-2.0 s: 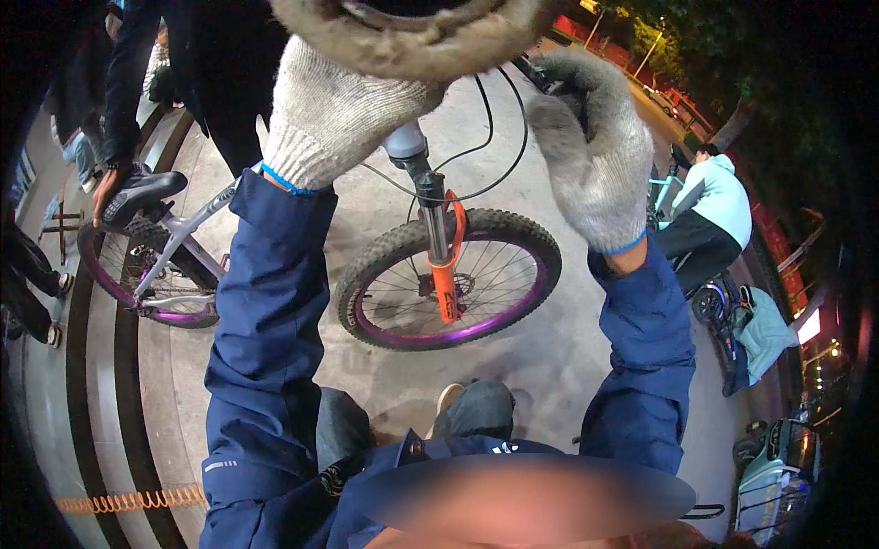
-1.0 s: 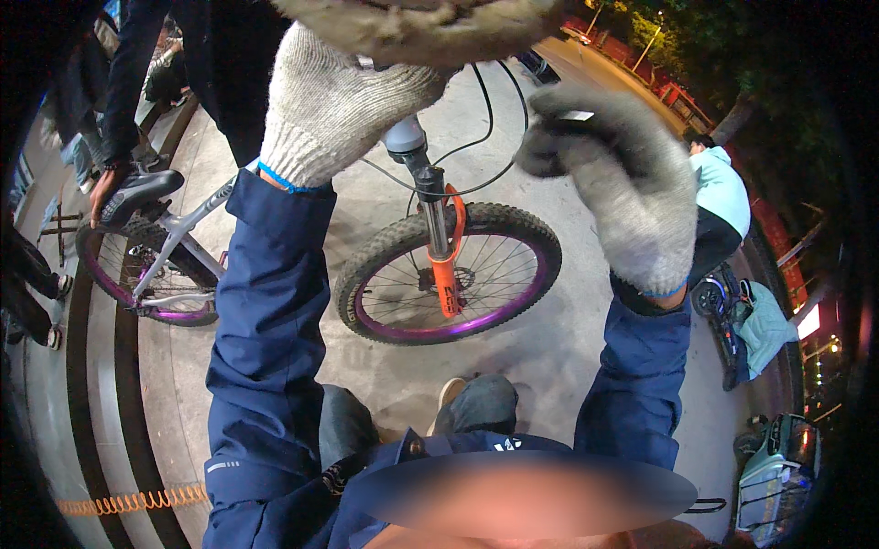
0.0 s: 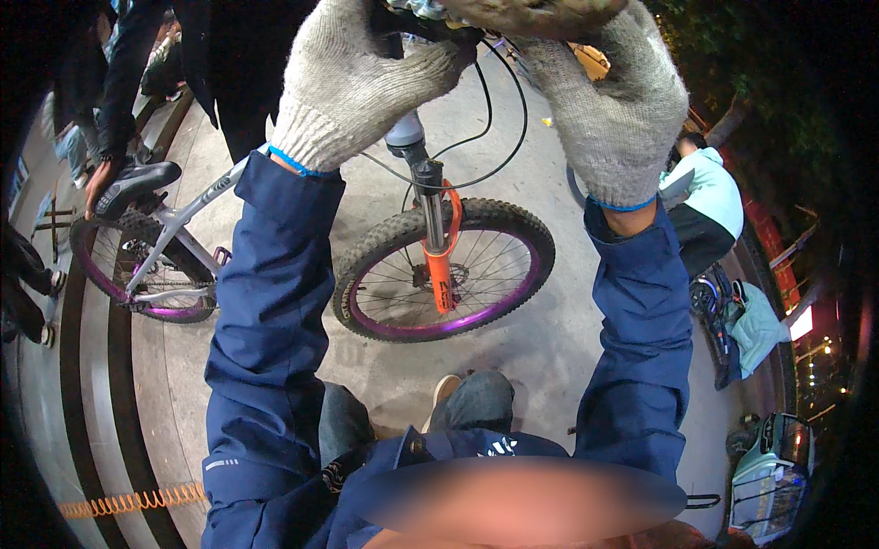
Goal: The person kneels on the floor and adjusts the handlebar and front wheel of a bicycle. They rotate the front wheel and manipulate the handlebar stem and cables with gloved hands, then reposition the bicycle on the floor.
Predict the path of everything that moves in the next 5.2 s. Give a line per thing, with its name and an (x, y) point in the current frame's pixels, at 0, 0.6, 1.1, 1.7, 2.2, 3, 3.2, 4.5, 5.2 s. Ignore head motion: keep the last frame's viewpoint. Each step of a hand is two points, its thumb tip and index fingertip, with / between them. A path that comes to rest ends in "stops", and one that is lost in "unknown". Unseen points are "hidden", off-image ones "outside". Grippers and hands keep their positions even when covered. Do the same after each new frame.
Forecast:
left hand: (439, 55)/(439, 2) (441, 54)/(439, 1) (443, 57)/(442, 4) (443, 62)/(440, 6) (444, 64)/(439, 8) (445, 68)/(437, 12) (445, 69)/(437, 13) (449, 69)/(431, 12) (426, 86)/(347, 29)
right hand: (518, 31)/outside (523, 25)/outside (529, 27)/outside (530, 41)/outside (534, 36)/outside (527, 24)/outside (521, 34)/outside (551, 46)/(568, 28) (593, 112)/(586, 91)

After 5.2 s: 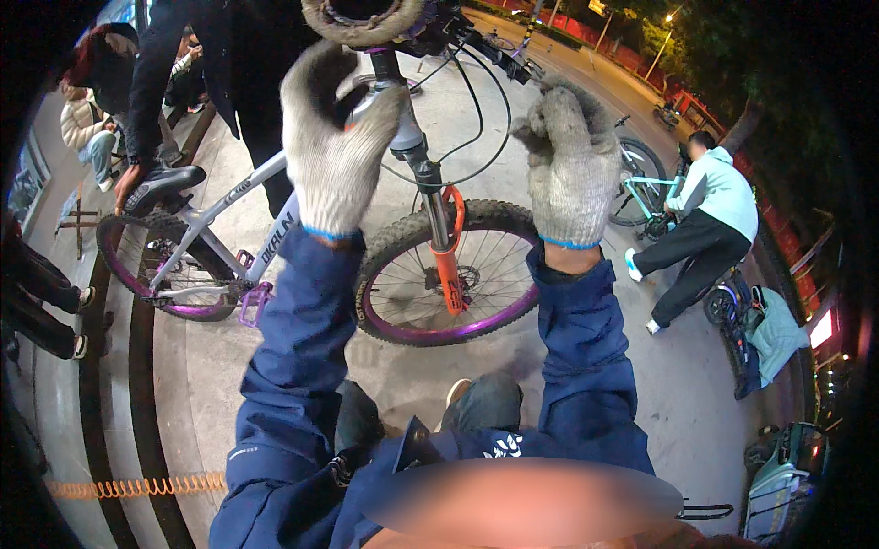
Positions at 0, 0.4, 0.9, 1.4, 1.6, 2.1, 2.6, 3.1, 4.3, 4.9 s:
silver mountain bike with orange fork and purple rims: (408, 140) (408, 140) (408, 140) (408, 140) (408, 140) (408, 140) (382, 127) (378, 120) (397, 129) (394, 124)
left hand: (404, 92)/(337, 49) (487, 224)/(467, 173) (476, 263)/(469, 234) (459, 290)/(447, 272) (445, 297)/(433, 282) (430, 246)/(426, 235) (406, 166)/(405, 151) (409, 155)/(405, 139) (379, 223)/(383, 213) (394, 254)/(396, 249)
right hand: (556, 100)/(551, 83) (531, 195)/(522, 180) (501, 253)/(497, 236) (510, 272)/(503, 263) (513, 270)/(511, 262) (515, 190)/(502, 187) (484, 72)/(494, 41) (484, 63)/(494, 34) (502, 176)/(470, 167) (516, 46)/(534, 11)

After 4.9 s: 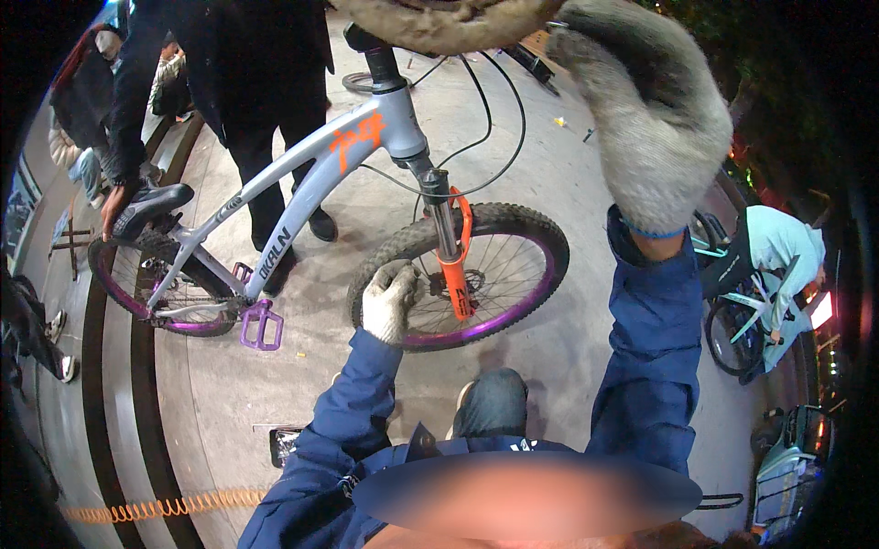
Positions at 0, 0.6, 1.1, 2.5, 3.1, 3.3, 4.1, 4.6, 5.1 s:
right hand: (565, 53)/(586, 12) (510, 27)/outside (511, 29)/outside (511, 23)/outside (574, 68)/(552, 49) (533, 78)/(530, 47) (511, 65)/(524, 24) (480, 34)/outside (495, 37)/outside

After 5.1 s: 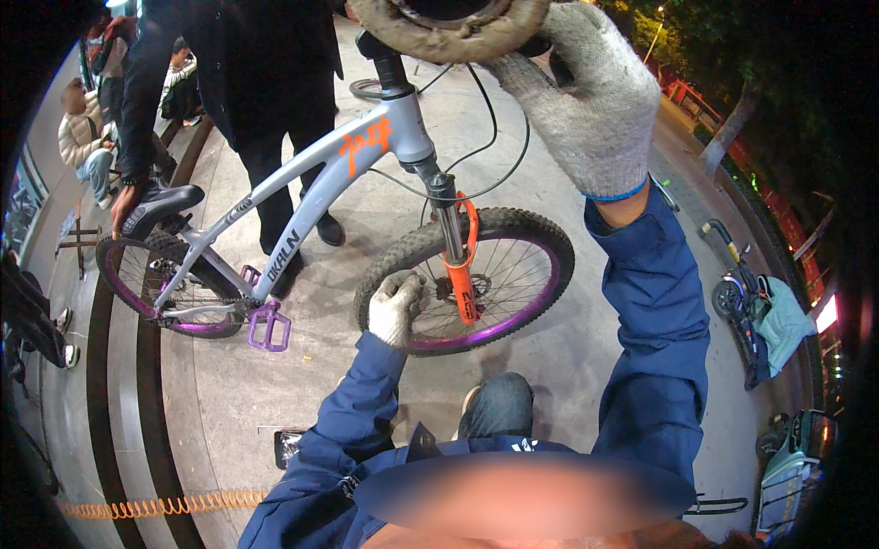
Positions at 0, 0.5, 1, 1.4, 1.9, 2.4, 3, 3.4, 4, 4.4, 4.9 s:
left hand: (413, 279)/(414, 273) (413, 279)/(415, 273) (412, 277)/(414, 272) (411, 278)/(413, 271) (411, 277)/(413, 271) (412, 278)/(413, 271) (411, 278)/(411, 271) (339, 184)/(344, 171) outside outside outside
right hand: (499, 46)/(508, 3) (496, 48)/(519, 18) (500, 48)/outside (491, 32)/(528, 8) (496, 52)/(527, 17) (507, 54)/(511, 16) (503, 55)/outside (498, 45)/outside (488, 43)/(481, 0) (479, 29)/(503, 65) (553, 68)/(561, 33)

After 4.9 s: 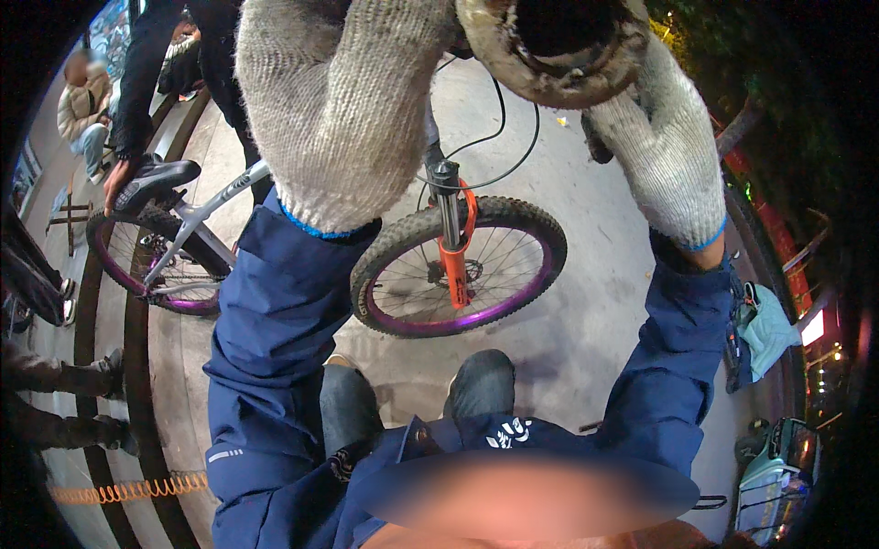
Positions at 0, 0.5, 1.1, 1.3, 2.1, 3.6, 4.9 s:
silver mountain bike with orange fork and purple rims: (433, 144) (433, 126) (436, 123) (438, 124) (446, 126) (432, 128) (414, 119)
left hand: outside outside outside outside outside outside (396, 248)/(398, 240)
right hand: (579, 75)/(587, 40) (572, 75)/(568, 39) (557, 79)/(544, 46) (557, 80)/(542, 46) (637, 104)/(596, 29) (616, 84)/(623, 42) (559, 86)/(574, 64)

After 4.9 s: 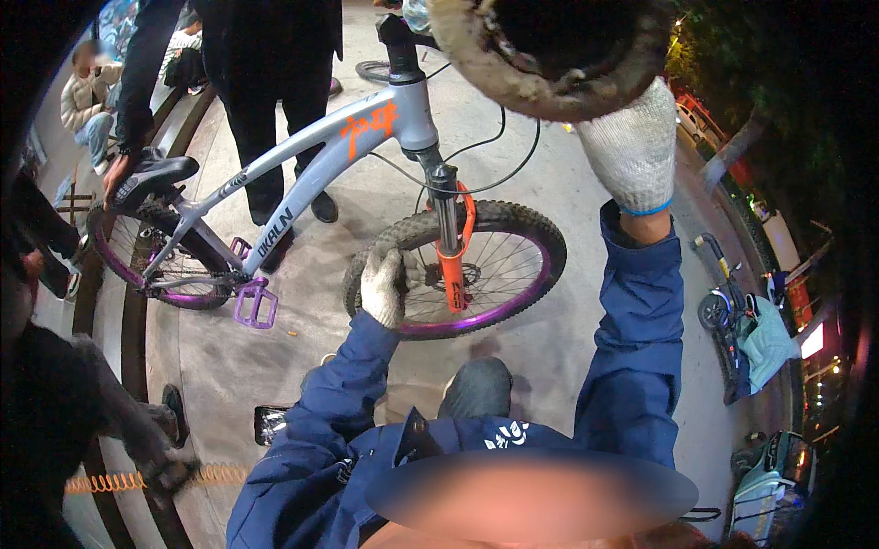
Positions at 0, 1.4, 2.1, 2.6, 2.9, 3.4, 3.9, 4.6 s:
silver mountain bike with orange fork and purple rims: (413, 124) (412, 122) (393, 112) (389, 112) (395, 108) (401, 105) (405, 103) (394, 153)
left hand: (395, 253)/(397, 244) (388, 256)/(391, 252) (364, 275)/(367, 267) (349, 320)/(352, 325) (355, 328)/(351, 317) (344, 329)/(340, 321) (338, 327)/(337, 324) (339, 327)/(333, 336)
right hand: (562, 92)/(578, 69) (543, 68)/(570, 29) (428, 324)/(431, 314) (441, 335)/(446, 325) (441, 339)/(446, 327) (438, 344)/(442, 331) (435, 346)/(442, 334) (521, 97)/(547, 47)

